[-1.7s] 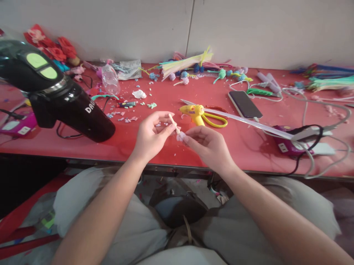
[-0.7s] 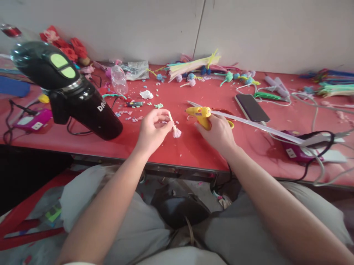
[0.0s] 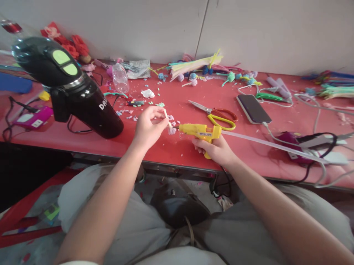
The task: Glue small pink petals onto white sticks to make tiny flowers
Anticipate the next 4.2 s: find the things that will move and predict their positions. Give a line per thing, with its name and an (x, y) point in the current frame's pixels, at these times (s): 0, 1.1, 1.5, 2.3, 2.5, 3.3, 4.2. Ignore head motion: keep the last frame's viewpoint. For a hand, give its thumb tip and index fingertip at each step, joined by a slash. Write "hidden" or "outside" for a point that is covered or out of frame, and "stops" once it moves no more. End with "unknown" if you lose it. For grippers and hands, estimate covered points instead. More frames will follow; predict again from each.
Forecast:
white stick with pink flower head: (170, 125) (169, 124) (168, 123) (153, 112) (154, 112) (177, 120) (151, 104)
yellow hot glue gun: (202, 133) (202, 135) (203, 134) (205, 115) stops
left hand: (167, 121)/(165, 112) (167, 120)/(165, 112) (166, 119)/(163, 111) (151, 107)/(146, 99) (150, 107)/(144, 99) (177, 114)/(170, 106) (152, 94)/(140, 93)
right hand: (191, 141)/(195, 143) (192, 142)/(189, 140) (192, 142)/(192, 142) (200, 128)/(205, 122) (199, 128)/(208, 122) (179, 133)/(182, 143) (185, 181)/(188, 185)

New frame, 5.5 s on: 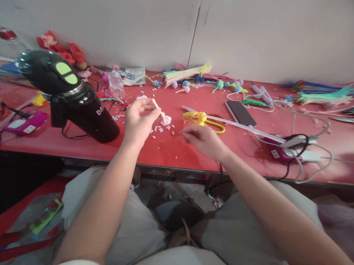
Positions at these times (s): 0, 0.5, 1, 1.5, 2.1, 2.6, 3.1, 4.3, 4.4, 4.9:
white stick with pink flower head: (163, 115) (178, 122) (183, 129) (183, 132) (185, 136) (185, 135) (183, 132) (174, 120) (173, 119) (185, 129)
small pink petal: (181, 133) (193, 134) (198, 133) (195, 133) (192, 135) (190, 137) (189, 138) hidden hidden hidden
left hand: (161, 110)/(154, 103) (178, 117)/(172, 110) (183, 123)/(177, 116) (184, 127)/(179, 120) (186, 130)/(185, 120) (186, 130)/(184, 120) (183, 127)/(180, 118) (173, 116)/(167, 105) (172, 116)/(167, 105) (184, 123)/(180, 112)
right hand: (184, 136)/(181, 137) (194, 134)/(196, 135) (199, 134)/(202, 135) (199, 133)/(197, 137) (195, 136)/(194, 136) (195, 135)/(191, 139) (195, 138)/(190, 141) (201, 183)/(203, 188) (199, 188)/(204, 196) (193, 135)/(192, 134)

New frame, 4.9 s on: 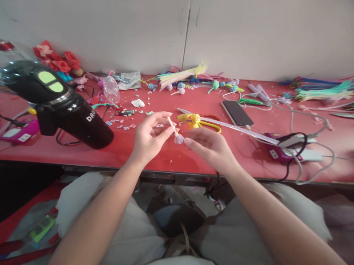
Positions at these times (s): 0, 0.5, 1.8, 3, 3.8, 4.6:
white stick with pink flower head: (176, 133) (179, 134) (168, 130) (161, 130) (158, 127) (146, 122)
yellow hot glue gun: (191, 120) (191, 120) hidden (192, 138) (192, 139) (193, 123)
left hand: (175, 127)/(171, 116) (178, 129)/(173, 119) (167, 124)/(164, 117) (160, 124)/(159, 117) (155, 121)/(154, 113) (142, 116)/(140, 107)

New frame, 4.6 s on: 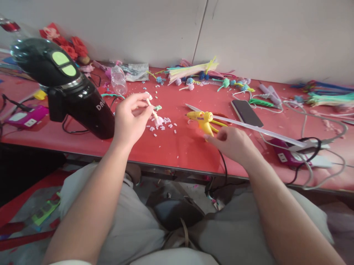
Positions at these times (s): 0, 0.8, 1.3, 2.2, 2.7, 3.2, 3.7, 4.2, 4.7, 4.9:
white stick with pink flower head: (155, 115) (154, 116) (169, 122) (170, 125) (174, 126) (178, 129) (181, 131) (181, 131) (185, 132) (185, 132)
small pink petal: hidden (169, 125) (192, 137) (189, 137) (192, 138) (190, 137) stops
left hand: (152, 107)/(151, 99) (152, 109)/(151, 99) (168, 117)/(169, 109) (169, 118)/(170, 110) (173, 119)/(174, 111) (176, 122)/(178, 114) (179, 124)/(182, 116) (179, 125)/(182, 117) (183, 126)/(184, 119) (184, 127)/(184, 120)
right hand: (202, 136)/(215, 142) (169, 126)/(173, 130) (192, 137)/(194, 139) (189, 135)/(192, 138) (192, 138)/(192, 140) (194, 140)/(190, 143) (193, 138)/(194, 142) (195, 132)/(197, 144) (195, 132)/(195, 143) (194, 133)/(192, 142)

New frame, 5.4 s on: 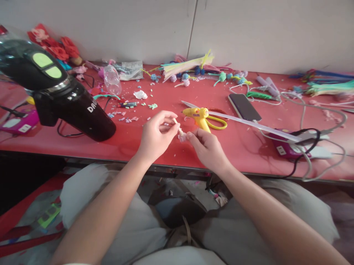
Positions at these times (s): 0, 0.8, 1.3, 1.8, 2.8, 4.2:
left hand: (179, 125)/(178, 119) (174, 117)/(171, 109) (181, 123)/(180, 116) (183, 127)/(184, 118) (180, 124)/(179, 115) (180, 121)/(176, 113)
right hand: (187, 133)/(186, 142) (190, 140)/(189, 146) (186, 137)/(183, 137) (184, 142)/(183, 140) (189, 141)/(189, 136) (196, 136)/(188, 138)

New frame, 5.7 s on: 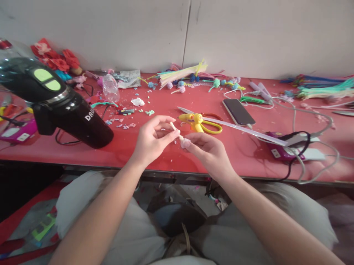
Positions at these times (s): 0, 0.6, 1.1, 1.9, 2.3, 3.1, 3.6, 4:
white stick with pink flower head: (181, 138) (181, 137) (183, 136) (169, 132) (171, 137) (173, 138) (163, 131) (165, 130)
yellow hot glue gun: (194, 121) (194, 121) (194, 121) (194, 121) (194, 121) (194, 121) (202, 131) (199, 138)
left hand: (181, 132)/(174, 123) (182, 131)/(175, 123) (182, 132)/(177, 123) (169, 126)/(170, 120) (171, 126)/(173, 120) (174, 127)/(176, 121) (162, 119)/(160, 113) (162, 120)/(161, 114)
right hand: (183, 142)/(184, 142) (187, 140)/(186, 141) (189, 138)/(188, 140) (190, 139)/(188, 138) (188, 142)/(186, 138) (189, 132)/(197, 128) (190, 135)/(193, 140) (188, 145)/(193, 148)

